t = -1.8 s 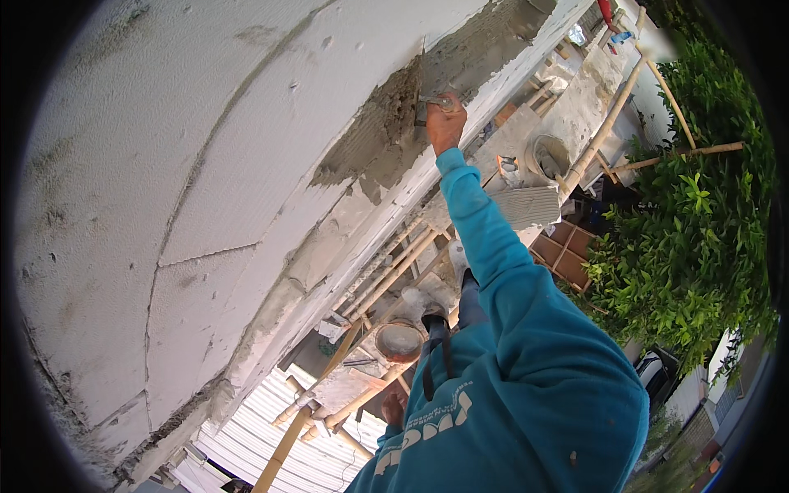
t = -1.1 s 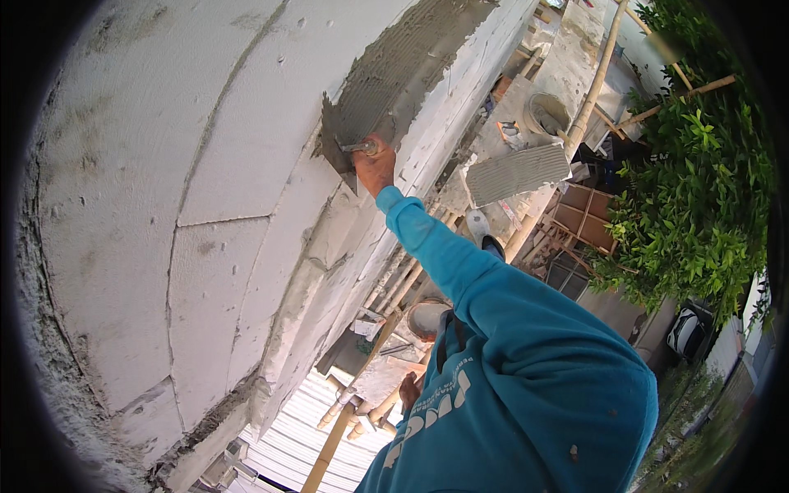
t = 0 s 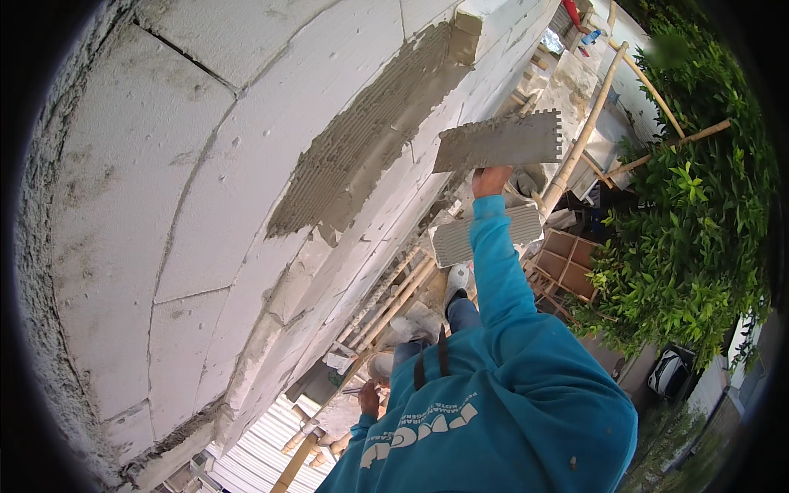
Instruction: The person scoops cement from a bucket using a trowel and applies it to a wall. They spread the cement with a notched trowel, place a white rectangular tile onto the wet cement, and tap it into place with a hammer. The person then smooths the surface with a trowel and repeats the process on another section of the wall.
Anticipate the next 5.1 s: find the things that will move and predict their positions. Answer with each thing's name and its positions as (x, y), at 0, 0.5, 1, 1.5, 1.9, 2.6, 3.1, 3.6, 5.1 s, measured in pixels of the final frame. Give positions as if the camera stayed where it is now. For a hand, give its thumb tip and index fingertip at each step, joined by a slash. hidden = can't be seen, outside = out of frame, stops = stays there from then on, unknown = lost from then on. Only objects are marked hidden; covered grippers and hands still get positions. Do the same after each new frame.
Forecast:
notched steel trowel with wooden handle: (499, 142) (511, 95) (441, 93) (452, 152) (463, 137) (370, 259) (441, 172) (496, 171) (488, 205)
left hand: (369, 381)/(375, 379) (397, 371)/(402, 370) (411, 376)/(414, 375) (406, 372)/(411, 373) (405, 369)/(409, 368) (388, 379)/(395, 380) (372, 386)/(379, 384) (399, 382)/(407, 385) (401, 294)/(401, 298)
right hand: (496, 143)/(499, 136) (510, 98)/(513, 94) (446, 97)/(451, 95) (461, 163)/(470, 155) (471, 127)/(476, 116) (388, 251)/(389, 231) (452, 158)/(460, 141) (505, 178)/(516, 175) (490, 208)/(499, 209)

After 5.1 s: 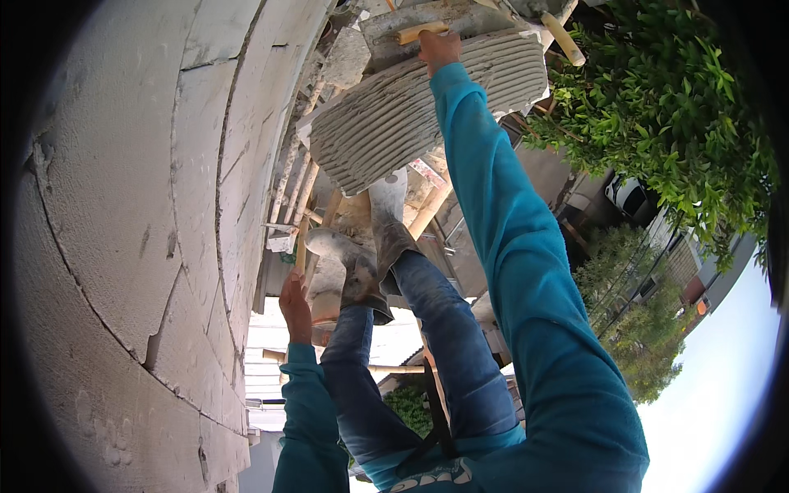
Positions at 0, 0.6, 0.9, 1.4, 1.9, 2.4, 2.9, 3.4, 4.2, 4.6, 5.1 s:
white rectangular block with one mortared face: (419, 111) (422, 104) (436, 99) (447, 96) (453, 94) (457, 94) hidden hidden (463, 99) (460, 95) (452, 91)
pointed masonry trowel with pale handle: (546, 21) outside (533, 5) (568, 29) (568, 114) (558, 100) (562, 118) (566, 120) (560, 113) (587, 119) (603, 117)
left hand: (291, 276)/(296, 268) (308, 176)/(309, 174) (297, 162)/(300, 165) (293, 164)/(309, 165) (284, 159)/(302, 151) (269, 146)/(286, 136) unknown
right hand: (424, 32)/(443, 31) (556, 17)/(570, 12) (544, 23)/(544, 11) (561, 60)/(561, 50) (548, 144)/(557, 140) (550, 127)/(559, 118) (545, 142)/(556, 135) (547, 146)/(559, 137) (531, 152)/(546, 130) (555, 138)/(559, 133) (588, 141)/(569, 138)

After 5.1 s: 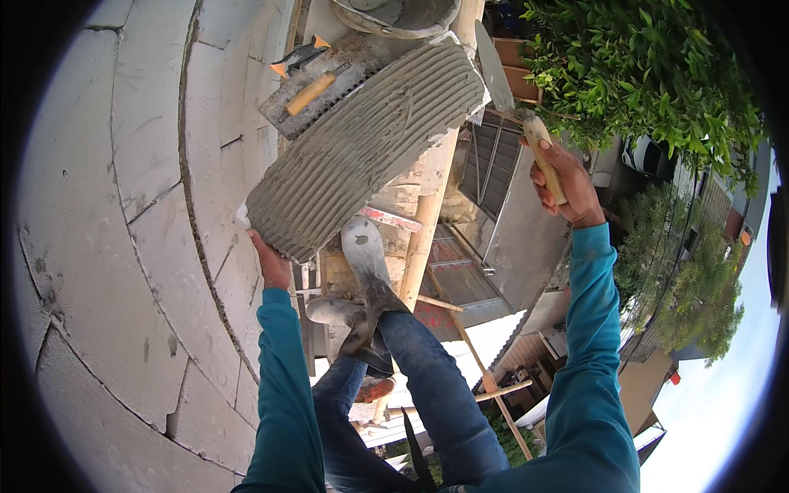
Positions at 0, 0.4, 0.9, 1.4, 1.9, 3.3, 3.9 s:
white rectangular block with one mortared face: (362, 145) (359, 151) (360, 155) (359, 156) (368, 210) hidden hidden
pointed masonry trowel with pale handle: (509, 108) (412, 26) (406, 5) stops
left hand: (249, 231)/(266, 214) (249, 230)/(266, 214) (243, 224)/(257, 208) (239, 218)/(258, 201) (239, 289)/(258, 264) unknown
right hand: (541, 138)/(522, 141) (480, 46)/(465, 51) (469, 125)/(446, 130) (475, 105)/(452, 104) (498, 158)/(478, 151) unknown

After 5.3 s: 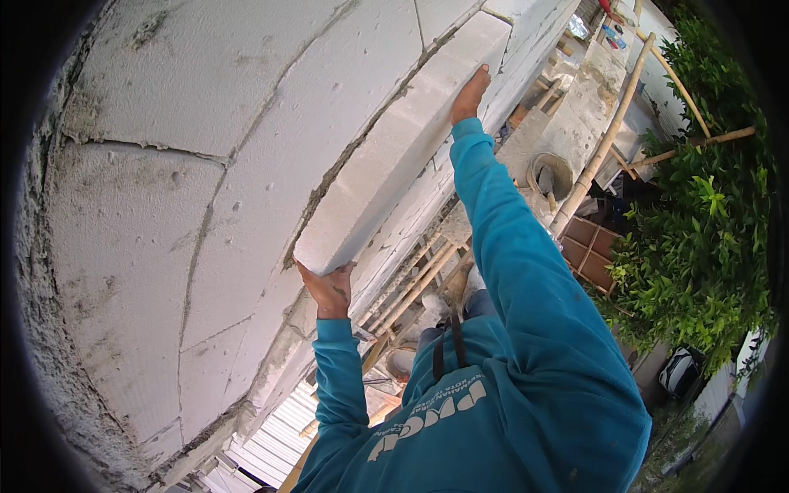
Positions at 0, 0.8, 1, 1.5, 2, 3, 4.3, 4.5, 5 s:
white rectangular block with one mortared face: (397, 144) (374, 171) (378, 159) (396, 135) (394, 127) (394, 135) (253, 161) (313, 178) (397, 137)
red and grey claw hammer: (498, 270) (498, 270) (498, 270) (498, 270) hidden hidden (490, 261) (491, 259) (533, 275)
left hand: (295, 254)/(313, 232) (309, 243)/(318, 234) (304, 238)/(312, 229) (298, 226)/(303, 222) (285, 230)/(290, 226) (304, 225)/(306, 232) (264, 275)/(246, 272) (280, 270)/(264, 271) (338, 239)/(326, 237)
right hand: (485, 66)/(486, 73) (457, 96)/(469, 99) (455, 132)/(469, 129) (542, 359)/(540, 363) (516, 298)/(515, 294) (517, 314)/(517, 310) (495, 274)/(501, 269) (489, 277)/(497, 273) (526, 277)/(523, 283)

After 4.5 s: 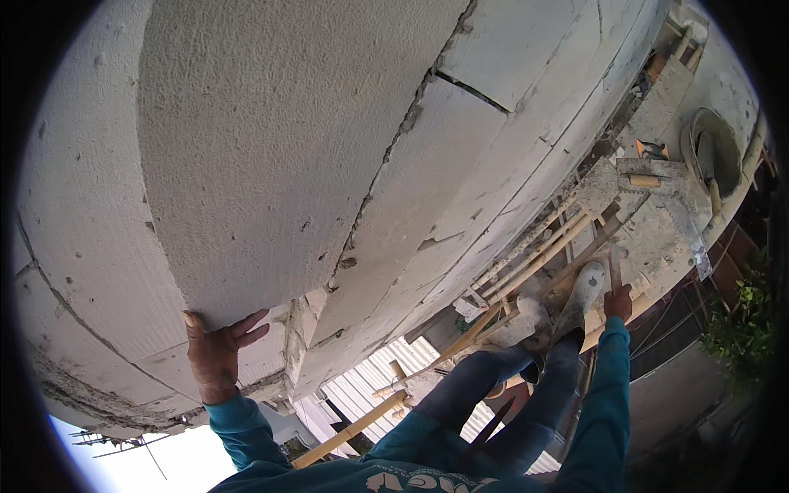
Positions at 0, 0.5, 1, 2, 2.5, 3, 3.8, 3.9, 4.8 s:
white rectangular block with one mortared face: (277, 154) (261, 64) (230, 86) (191, 139) (208, 122) (226, 107) (243, 92) (240, 80) (253, 75)
red and grey claw hammer: (615, 271) (674, 323) (618, 4) (562, 145) (619, 176) (604, 155) (545, 117) (592, 109) (615, 15)
left hand: (183, 311)/(213, 289) (244, 276)/(272, 253) (258, 271)/(275, 249) (244, 279)/(271, 256) (253, 272)/(276, 251) (252, 269)/(279, 252) (250, 267)/(274, 243) stops
right hand: (609, 293)/(621, 290) (646, 360)/(638, 366) outside (307, 232)/(312, 262) (343, 231)/(345, 238) (326, 174)/(330, 192) (292, 187)/(303, 206) (319, 126)/(335, 142) outside

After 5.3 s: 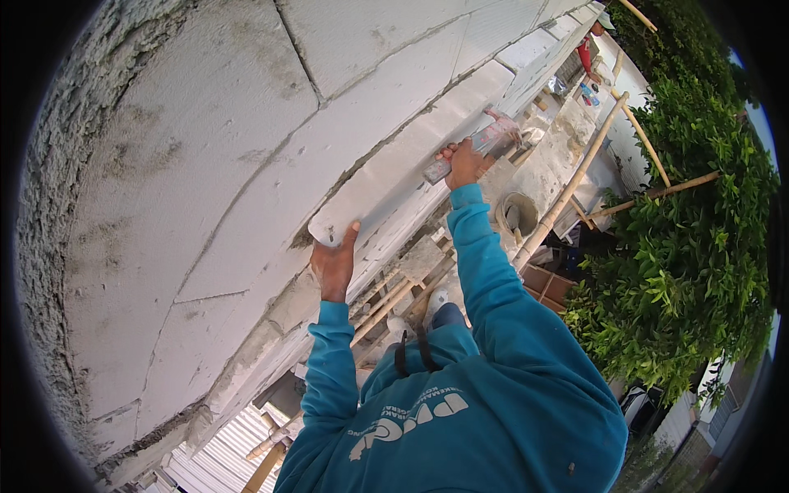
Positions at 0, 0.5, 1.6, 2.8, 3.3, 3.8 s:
white rectangular block with one mortared face: (413, 150) (407, 155) (396, 162) (408, 148) (408, 147) (402, 148)
red and grey claw hammer: (478, 144) (447, 177) (413, 246) (416, 182) (453, 173) (457, 157)
left hand: (353, 227)/(329, 230) (354, 224)/(329, 232) (356, 227)/(341, 240) (345, 222)/(328, 227) (341, 226)/(320, 227) (335, 230)/(316, 233)
right hand: (468, 140)/(461, 143) (441, 171)/(434, 177) (398, 251)/(392, 253) (404, 178)/(398, 178) (437, 162)/(432, 164) (442, 155)/(438, 154)

